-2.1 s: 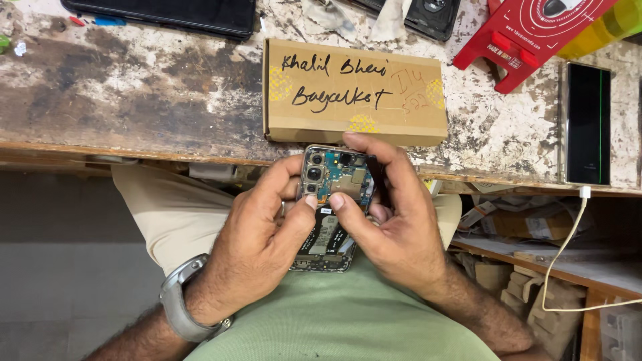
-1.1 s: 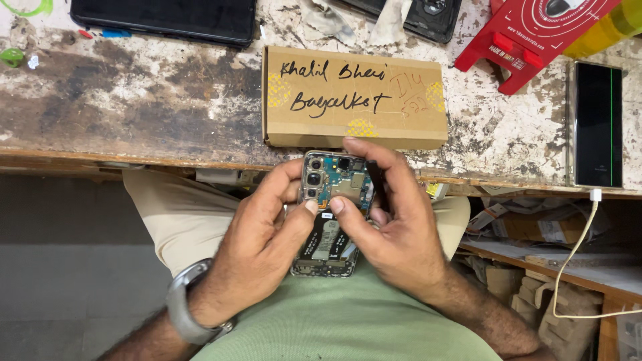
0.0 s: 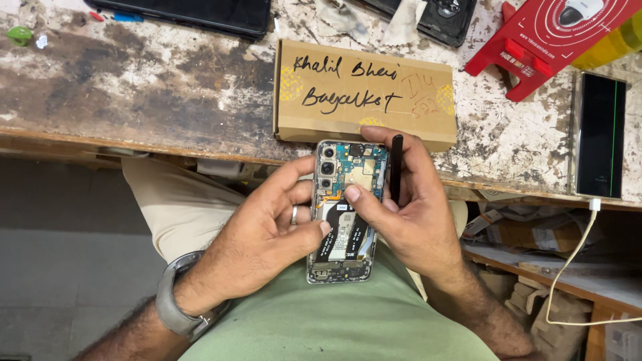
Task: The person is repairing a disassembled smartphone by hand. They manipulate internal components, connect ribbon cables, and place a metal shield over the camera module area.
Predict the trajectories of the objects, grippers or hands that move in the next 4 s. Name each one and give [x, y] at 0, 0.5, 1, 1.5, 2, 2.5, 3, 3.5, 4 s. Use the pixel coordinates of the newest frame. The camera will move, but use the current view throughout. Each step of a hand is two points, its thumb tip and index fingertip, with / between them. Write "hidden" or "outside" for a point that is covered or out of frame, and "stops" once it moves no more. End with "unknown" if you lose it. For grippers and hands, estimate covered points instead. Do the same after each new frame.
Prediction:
disassembled smartphone: [346, 212] [349, 211] [319, 209] [287, 211] [295, 206] [319, 187] [319, 200] [323, 198] [322, 194]
cardboard box with handwritten lid: [365, 96] [365, 96] [365, 96] [369, 109] [364, 110] [370, 100] [363, 93] [363, 93] [367, 83]
black tweezers: [396, 170] [464, 145] [518, 125] [521, 125] stops
left hand: [322, 229]/[332, 158] [325, 230]/[332, 162] [299, 213]/[292, 153] [267, 209]/[271, 162] [278, 207]/[283, 158] [303, 187]/[320, 132] [305, 198]/[320, 148] [307, 201]/[319, 156] [310, 195]/[315, 145]
right hand: [352, 192]/[371, 133] [449, 168]/[466, 122] [488, 133]/[493, 116] [427, 208]/[435, 131] [420, 194]/[420, 132] [491, 125]/[468, 97] [490, 24]/[502, 6] [482, 36]/outside [491, 73]/[529, 38]

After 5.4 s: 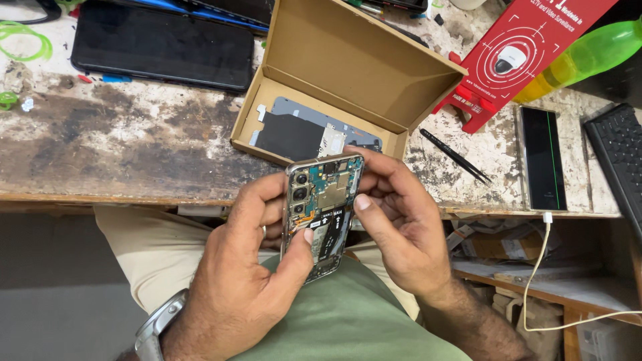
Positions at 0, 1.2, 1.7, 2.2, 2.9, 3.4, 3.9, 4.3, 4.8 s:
disassembled smartphone: [321, 219] [318, 216] [325, 216] [316, 222] [330, 222] [324, 224] [313, 226] [316, 230] [331, 231]
left hand: [308, 236]/[296, 179] [305, 240]/[285, 186] [313, 251]/[293, 199] [317, 252]/[290, 194] [333, 247]/[325, 196] [328, 243]/[317, 201] [322, 236]/[307, 201] [324, 241]/[312, 204] [327, 251]/[321, 208]
right hand: [358, 201]/[352, 153] [354, 208]/[358, 174] [360, 208]/[364, 186] [353, 214]/[356, 189] [352, 216]/[365, 209] [348, 218]/[364, 212] [340, 223]/[353, 212] [349, 224]/[365, 202] [350, 226]/[352, 205]

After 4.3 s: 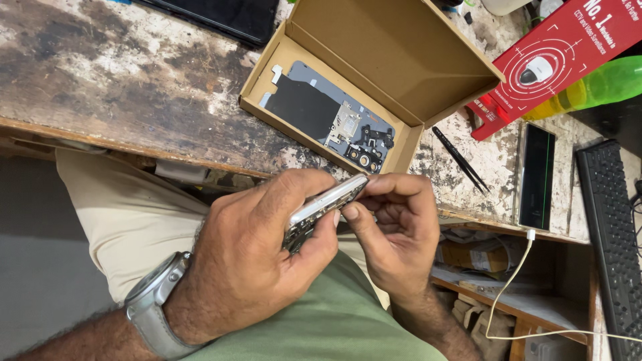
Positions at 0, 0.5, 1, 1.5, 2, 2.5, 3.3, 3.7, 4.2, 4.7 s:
disassembled smartphone: [321, 211] [337, 214] [332, 213] [311, 209] [311, 217] [317, 221] [314, 215] [325, 217] [320, 212] [316, 213]
left hand: [333, 222]/[329, 180] [335, 234]/[340, 185] [335, 230]/[338, 187] [323, 207]/[303, 174] [315, 216]/[298, 179] [311, 216]/[308, 191] [300, 197]/[285, 178] [313, 207]/[300, 185] [314, 207]/[302, 168] [302, 199]/[296, 167]
right hand: [353, 210]/[373, 189] [353, 212]/[358, 191] [349, 210]/[356, 196] [350, 210]/[364, 186] [336, 219]/[346, 208] [331, 220]/[350, 207] [362, 234]/[408, 199] [348, 214]/[366, 195] [339, 211]/[354, 199] [335, 212]/[353, 196]

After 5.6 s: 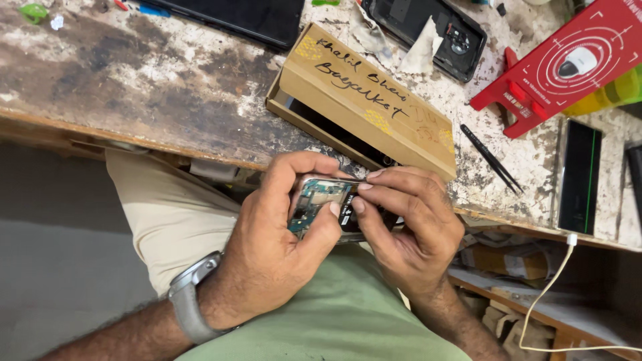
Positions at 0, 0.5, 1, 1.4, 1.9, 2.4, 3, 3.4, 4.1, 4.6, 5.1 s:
disassembled smartphone: [339, 209] [349, 225] [352, 215] [357, 211] [370, 210] [370, 207] [363, 216] [355, 223] [309, 229] [312, 236] [334, 238]
left hand: [333, 212]/[326, 164] [375, 293]/[356, 167] [389, 333]/[338, 168] [391, 338]/[342, 167] [394, 331]/[346, 167] [375, 325]/[342, 155] [384, 315]/[341, 162] [390, 296]/[340, 163] [315, 251]/[335, 169] [312, 259]/[339, 174] [340, 327]/[350, 187]
right hand: [357, 198]/[370, 190] [382, 204]/[388, 193] [404, 227]/[399, 204] [392, 241]/[387, 200] [379, 224]/[390, 189] [375, 226]/[385, 186] [362, 239]/[375, 191] [355, 257]/[366, 200] [350, 224]/[360, 203] [353, 223]/[360, 219] [356, 235]/[372, 234]

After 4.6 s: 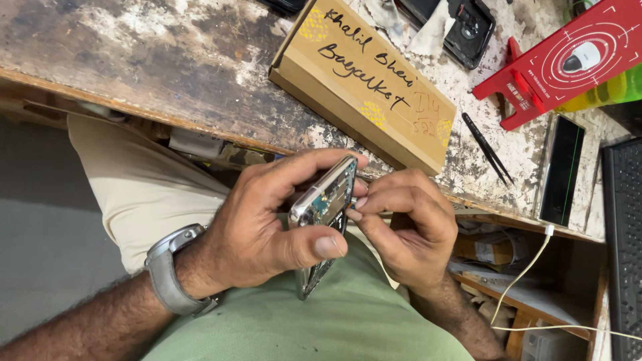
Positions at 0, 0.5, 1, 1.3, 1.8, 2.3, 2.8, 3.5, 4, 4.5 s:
disassembled smartphone: [323, 221] [346, 224] [362, 245] [351, 226] [347, 220] [345, 216] [332, 218] [325, 230] [324, 226] [330, 227]
left hand: [342, 249]/[355, 156] [370, 320]/[368, 171] [367, 347]/[380, 183] [373, 327]/[378, 173] [367, 301]/[367, 170] [366, 285]/[363, 171] [350, 254]/[353, 168] [318, 220]/[356, 165] [310, 201]/[357, 166] [315, 220]/[363, 171]
right hand: [359, 208]/[369, 204] [363, 220]/[382, 221] [368, 237]/[388, 236] [361, 223]/[385, 223] [354, 220]/[372, 217] [354, 215]/[372, 212] [340, 229]/[358, 210] [365, 212]/[383, 195] [342, 205]/[371, 183] [332, 218]/[368, 185]

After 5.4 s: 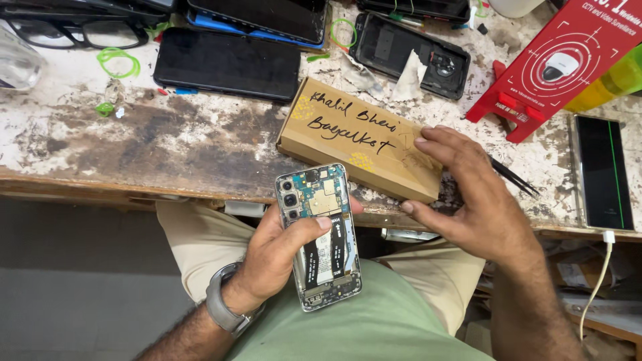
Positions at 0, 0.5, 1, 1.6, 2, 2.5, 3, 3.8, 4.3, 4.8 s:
disassembled smartphone: [321, 237] [322, 234] [320, 235] [314, 237] [309, 231] [305, 245] [308, 256] [313, 259] stops
cardboard box with handwritten lid: [361, 140] [366, 146] [367, 128] stops
left hand: [321, 221]/[343, 194] [321, 218]/[335, 170] [319, 218]/[328, 163] [318, 223]/[326, 166] [313, 214]/[324, 161] [306, 224]/[331, 201] [276, 206]/[331, 212] [267, 200]/[337, 209] [267, 203]/[336, 211] [268, 203]/[336, 205]
right hand: [404, 210]/[419, 143] [467, 154]/[451, 124] [484, 61]/[478, 57] [462, 83]/[478, 45] [467, 89]/[500, 56] [409, 168]/[407, 150] [372, 168]/[384, 131] [399, 164]/[406, 148] [396, 168]/[399, 144] [412, 161]/[413, 147]

